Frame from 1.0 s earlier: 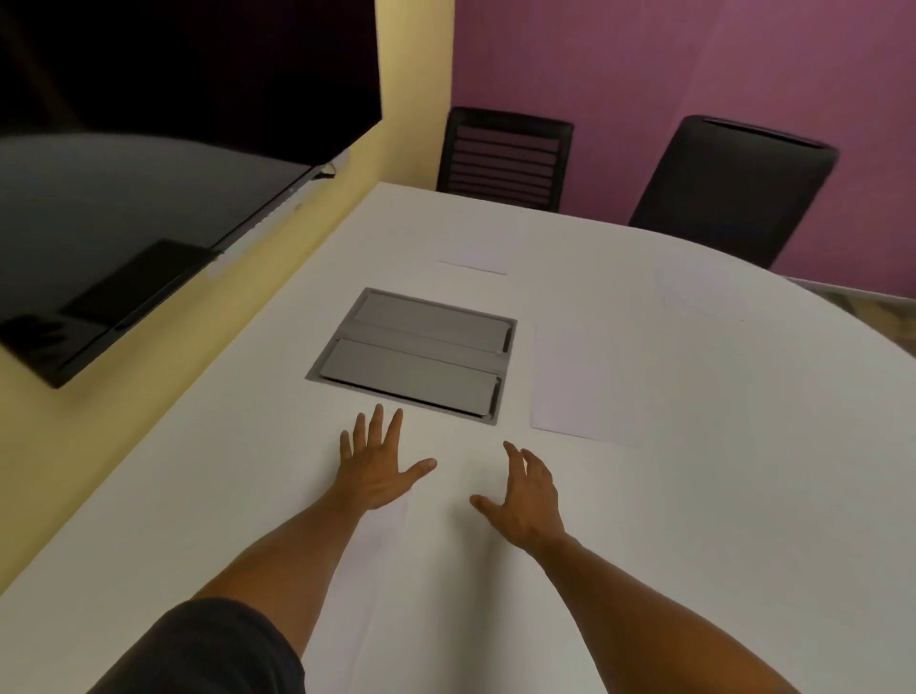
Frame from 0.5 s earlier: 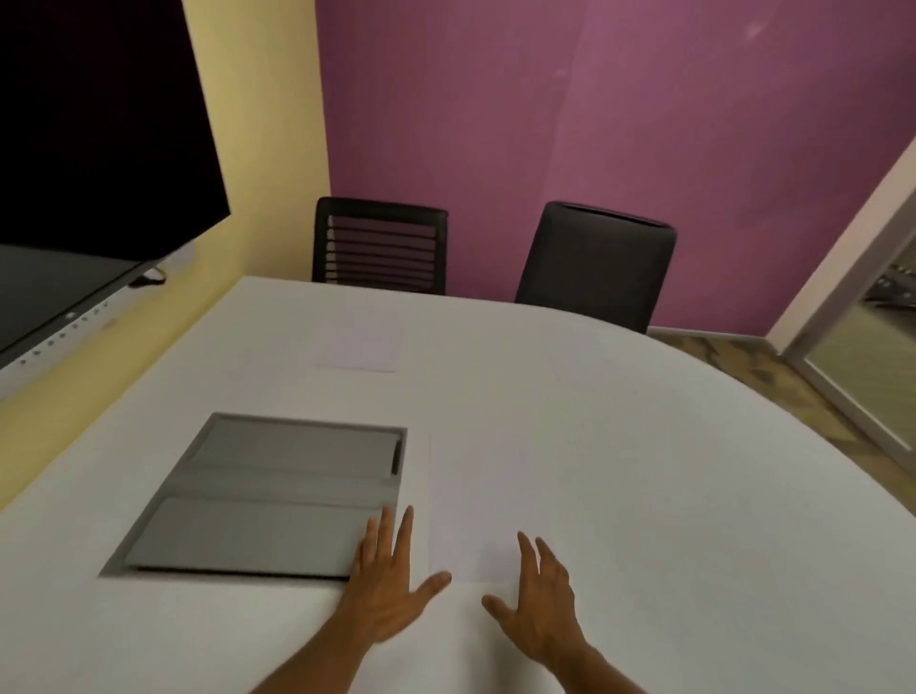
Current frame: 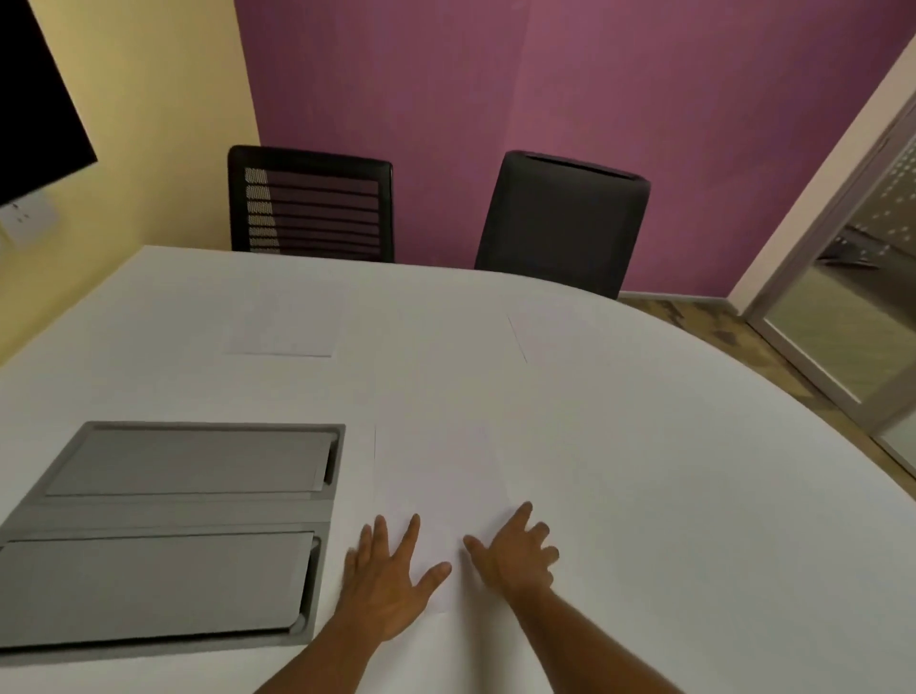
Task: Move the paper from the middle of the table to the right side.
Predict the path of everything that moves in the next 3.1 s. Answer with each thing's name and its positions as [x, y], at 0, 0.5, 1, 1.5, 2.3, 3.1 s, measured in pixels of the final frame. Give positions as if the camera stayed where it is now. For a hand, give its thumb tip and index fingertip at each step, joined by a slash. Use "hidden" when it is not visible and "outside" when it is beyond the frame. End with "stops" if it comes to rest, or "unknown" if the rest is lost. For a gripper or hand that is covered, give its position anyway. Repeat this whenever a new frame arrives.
white sheet of paper: [442, 508] [448, 517] [573, 676] outside outside outside
left hand: [443, 561]/[409, 512] [447, 591]/[404, 529] [490, 608]/[480, 617] outside outside outside
right hand: [466, 534]/[533, 505] [490, 534]/[499, 525] [656, 674]/[655, 678] outside outside outside

